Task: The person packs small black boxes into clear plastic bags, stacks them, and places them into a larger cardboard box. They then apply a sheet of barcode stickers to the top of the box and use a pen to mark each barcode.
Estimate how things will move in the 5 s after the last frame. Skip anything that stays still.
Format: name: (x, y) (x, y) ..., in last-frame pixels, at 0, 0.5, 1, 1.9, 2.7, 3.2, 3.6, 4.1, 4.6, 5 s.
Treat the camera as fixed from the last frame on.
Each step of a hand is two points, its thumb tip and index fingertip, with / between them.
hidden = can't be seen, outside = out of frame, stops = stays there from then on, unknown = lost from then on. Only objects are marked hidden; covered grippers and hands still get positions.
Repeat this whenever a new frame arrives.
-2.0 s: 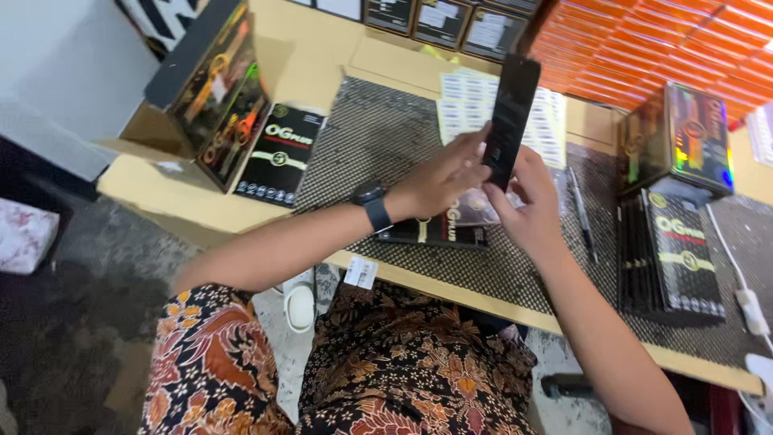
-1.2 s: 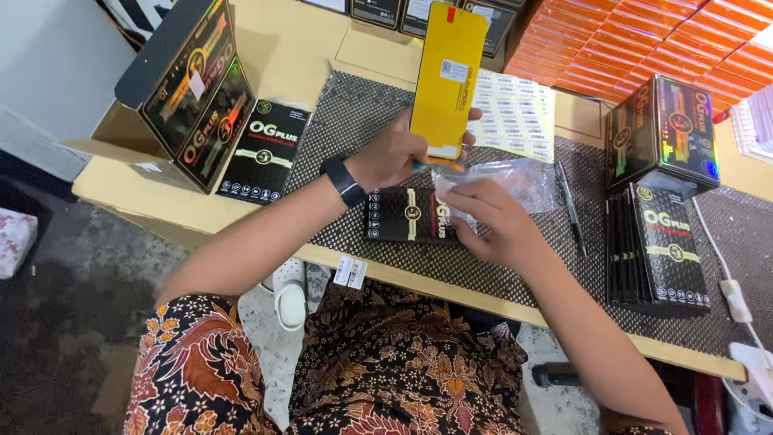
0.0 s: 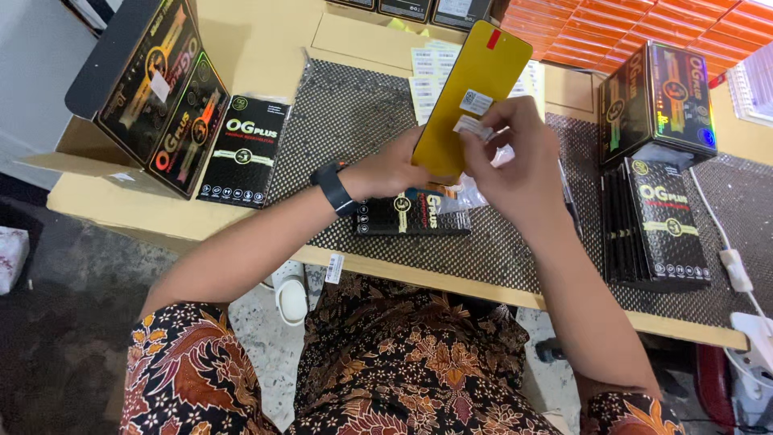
phone screen with yellow back: (471, 104) (474, 108) (474, 112) (458, 96) (453, 87) (463, 84) (510, 161) (578, 143) (577, 146) (565, 148)
clear plastic bag: (465, 193) (465, 193) (465, 193) (492, 173) (443, 201) (447, 203) (447, 203) (440, 201) (431, 195) (431, 204)
small white barcode sticker: (472, 127) (462, 129) (457, 131) (447, 109) (442, 100) hidden hidden hidden hidden hidden
left hand: (433, 185)/(465, 155) (436, 188)/(464, 162) (461, 197)/(478, 160) (427, 176)/(474, 130) (421, 155)/(470, 121) (438, 165)/(463, 103) (459, 205)/(491, 133) (458, 181)/(447, 140) (437, 178)/(452, 153) (440, 187)/(461, 169)
right hand: (468, 142)/(488, 130) (460, 138)/(475, 132) (485, 124)/(551, 84) (559, 190)/(561, 171) (513, 191)/(506, 153) (426, 217)/(436, 155) (463, 182)/(459, 167) (534, 166)/(539, 155) (536, 180)/(550, 138) (534, 193)/(542, 149)

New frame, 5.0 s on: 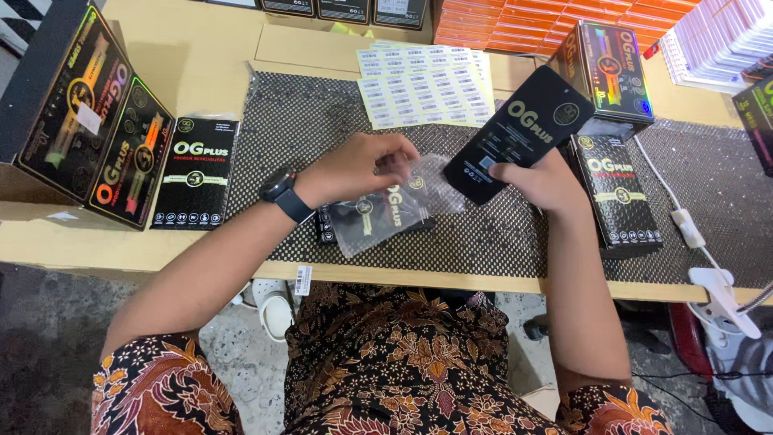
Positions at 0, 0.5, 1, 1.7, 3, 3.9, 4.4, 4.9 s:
phone screen with yellow back: (518, 134) (469, 127) (414, 167) (425, 139) (443, 143) (503, 109) (473, 141) (450, 167)
clear plastic bag: (393, 205) (380, 223) (381, 205) (418, 140) (442, 141) (507, 107) (479, 139) (462, 166)
flat black OG Plus box: (372, 215) (372, 215) (372, 215) (372, 215) (372, 215) (377, 175) (358, 146) (378, 159)
left hand: (400, 187)/(418, 166) (419, 178)/(421, 165) (413, 151)/(404, 128) (406, 145)/(412, 125) (392, 133)/(397, 115) (387, 218)/(411, 146) (374, 186)/(416, 124) (400, 194)/(438, 131)
right hand: (495, 180)/(497, 137) (453, 170)/(439, 136) (432, 163)/(424, 159) (482, 120)/(468, 119) (489, 127)/(499, 111) (556, 105)/(560, 113) (518, 124)/(523, 130) (471, 178)/(448, 151)

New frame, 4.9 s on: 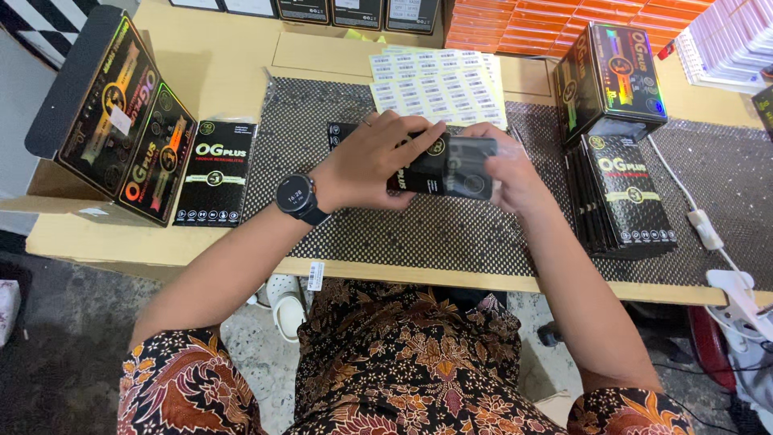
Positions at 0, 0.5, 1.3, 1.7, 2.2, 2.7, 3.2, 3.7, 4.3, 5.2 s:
flat black OG Plus box: (389, 158) (402, 163) (649, 140) (643, 194) (633, 189) stops
flat black OG Plus box: (215, 173) (215, 173) (215, 173) (228, 178) (242, 184) (423, 233) (443, 236) (247, 186) stops
phone screen with yellow back: hidden hidden hidden hidden hidden hidden (511, 249) (497, 258) (475, 238) (469, 267)
clear plastic bag: hidden hidden hidden hidden hidden hidden (509, 245) (504, 253) (460, 246) (441, 255)
left hand: (411, 194)/(448, 132) (428, 204)/(450, 129) (313, 169)/(320, 109) (251, 231)/(241, 204) (267, 219)/(219, 185) (389, 275)/(417, 235) (412, 262)/(441, 232) (412, 331)/(407, 239) (439, 298)/(444, 276) (400, 284)/(400, 258)
right hand: (480, 177)/(458, 151) (451, 187)/(434, 160) (670, 180)/(708, 106) (658, 212)/(670, 181) (600, 217)/(648, 178) (493, 284)/(463, 226) (513, 264)/(472, 231) (561, 237)/(539, 223) (454, 276)/(453, 262) (521, 266)/(500, 254)

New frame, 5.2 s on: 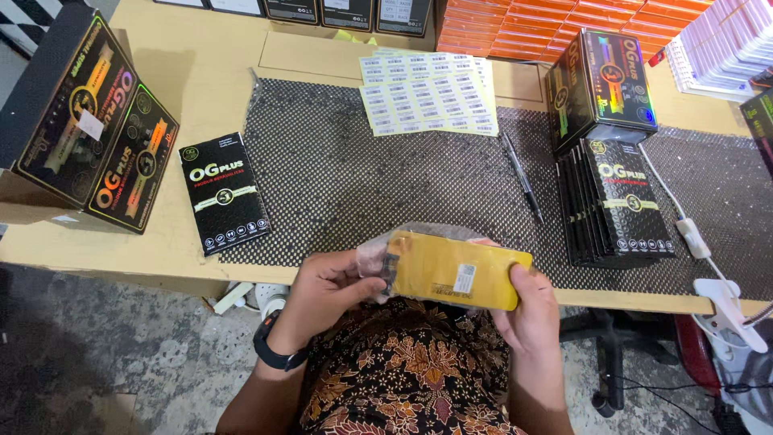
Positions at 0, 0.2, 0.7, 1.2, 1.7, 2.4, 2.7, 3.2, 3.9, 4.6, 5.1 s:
phone screen with yellow back: (459, 271) (485, 265) (537, 236) (477, 275) (385, 200) (403, 187) (395, 186) (395, 196) (392, 184) (453, 237) (490, 254)
clear plastic bag: (429, 262) (432, 254) (315, 184) stops
left hand: (388, 290)/(388, 263) (364, 279)/(372, 250) (278, 227)/(242, 184) (403, 300)/(461, 272) (407, 293)/(408, 227) (402, 279)/(418, 204) (395, 277)/(409, 201) (423, 314)/(408, 242) (422, 268)/(412, 201) (420, 309)/(449, 234) (432, 301)/(443, 269)
right hand: (511, 270)/(490, 257) (548, 264)/(515, 246) (602, 257)/(580, 227) (490, 234)/(503, 192) (485, 258)/(443, 289) (422, 283)/(436, 321) (416, 303)/(420, 294) (437, 281)/(445, 303) (422, 287)/(457, 267) (528, 260)/(504, 191) (541, 231)/(557, 211)

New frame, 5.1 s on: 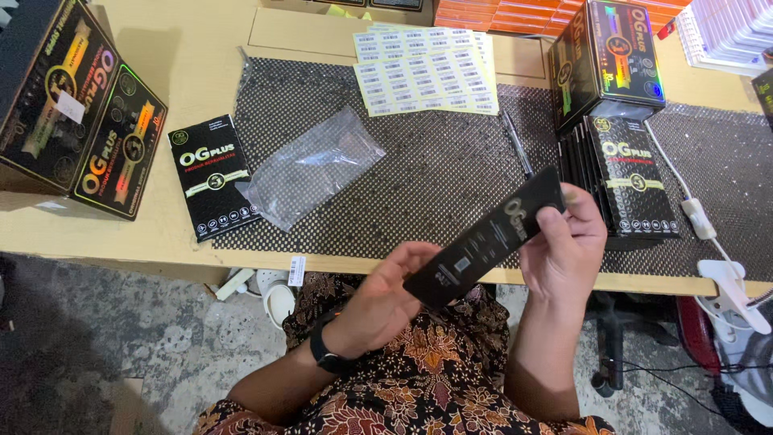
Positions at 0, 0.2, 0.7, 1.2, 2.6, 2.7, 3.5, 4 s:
phone screen with yellow back: (487, 239) (487, 223) (467, 216) (407, 180) (428, 217) (428, 216) (431, 228) (432, 245)
clear OG Plus protective film: (487, 239) (487, 223) (470, 216) (415, 287) (414, 296) (414, 296) (433, 229) (433, 246)
left hand: (426, 286)/(439, 254) (398, 269)/(417, 257) (446, 299)/(442, 260) (399, 267)/(397, 259) (352, 252)/(345, 202) (352, 250)/(347, 202) (357, 258)/(353, 214) (354, 270)/(362, 226)
right hand: (540, 214)/(557, 194) (550, 202)/(578, 196) (532, 188)/(529, 202) (475, 346)/(476, 342) (503, 314)/(504, 307) (507, 312)/(505, 304) (528, 261)/(526, 247) (511, 283)/(514, 273)

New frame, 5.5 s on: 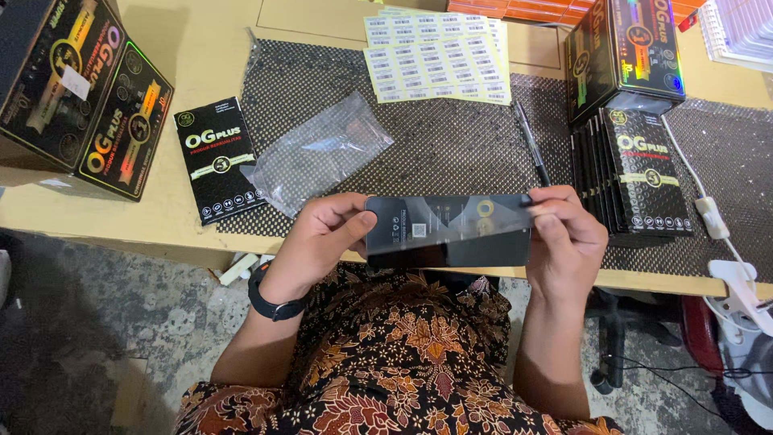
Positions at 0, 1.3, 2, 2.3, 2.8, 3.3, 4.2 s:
phone screen with yellow back: (448, 231) (437, 214) (454, 194) (459, 203) (467, 208) (458, 186) (462, 171)
clear OG Plus protective film: (448, 221) (437, 214) (454, 194) (459, 203) (467, 208) (458, 186) (462, 171)
left hand: (373, 220)/(386, 220) (371, 226)/(379, 228) (400, 256)/(397, 235) (417, 267)/(408, 241) (415, 266)/(410, 239) (411, 251)/(404, 226) (429, 237)/(420, 220)
right hand: (541, 220)/(538, 219) (581, 264)/(577, 263) (539, 209)/(556, 152) (488, 230)/(472, 210) (485, 216)/(480, 222) (476, 257)/(462, 222) (457, 230)/(451, 202)

